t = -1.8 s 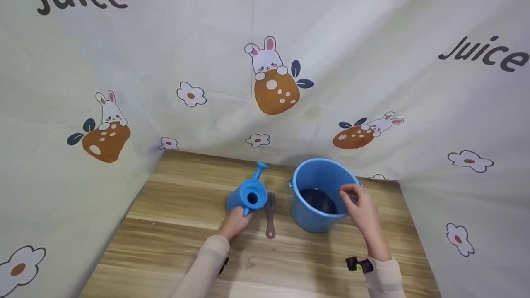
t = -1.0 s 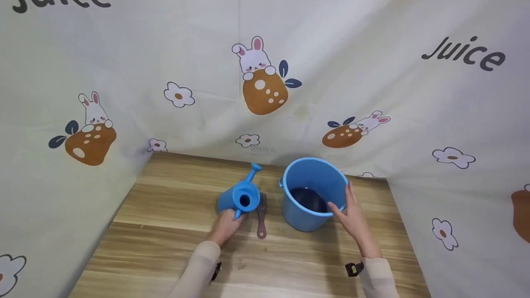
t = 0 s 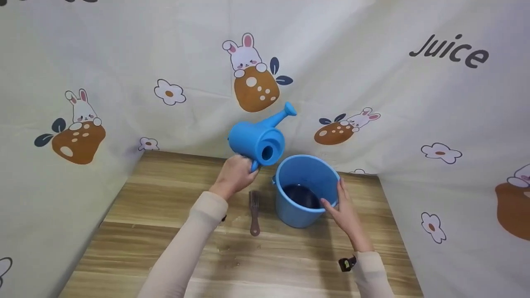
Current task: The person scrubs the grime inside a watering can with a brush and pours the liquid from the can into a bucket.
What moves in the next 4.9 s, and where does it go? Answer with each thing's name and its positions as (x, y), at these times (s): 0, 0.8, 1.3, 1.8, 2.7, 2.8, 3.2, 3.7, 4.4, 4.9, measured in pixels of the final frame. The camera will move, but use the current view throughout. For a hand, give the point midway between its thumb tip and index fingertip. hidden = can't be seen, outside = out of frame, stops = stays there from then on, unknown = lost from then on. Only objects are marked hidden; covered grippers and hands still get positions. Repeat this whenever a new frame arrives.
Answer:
blue plastic watering can: (256, 143) (284, 131) (291, 129) (300, 128) (305, 128) (305, 128) (306, 129) (308, 130) stops
left hand: (249, 172) (272, 159) (278, 158) (285, 157) (290, 155) (290, 156) (290, 157) (292, 156) (292, 158) (293, 161)

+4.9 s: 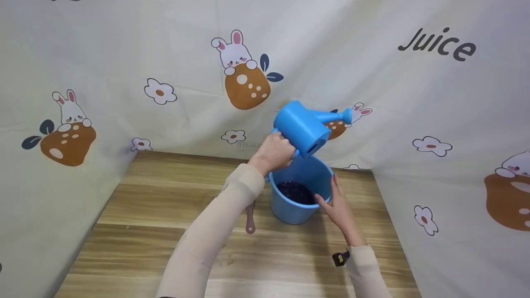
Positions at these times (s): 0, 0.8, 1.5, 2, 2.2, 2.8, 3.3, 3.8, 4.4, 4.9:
blue plastic watering can: (301, 129) (298, 132) (283, 131) (268, 131) (260, 133) (237, 150) (224, 162) (218, 173) (216, 183) (213, 192)
left hand: (285, 157) (285, 159) (276, 155) (262, 155) (256, 156) (233, 167) (222, 179) (215, 188) (214, 197) (211, 208)

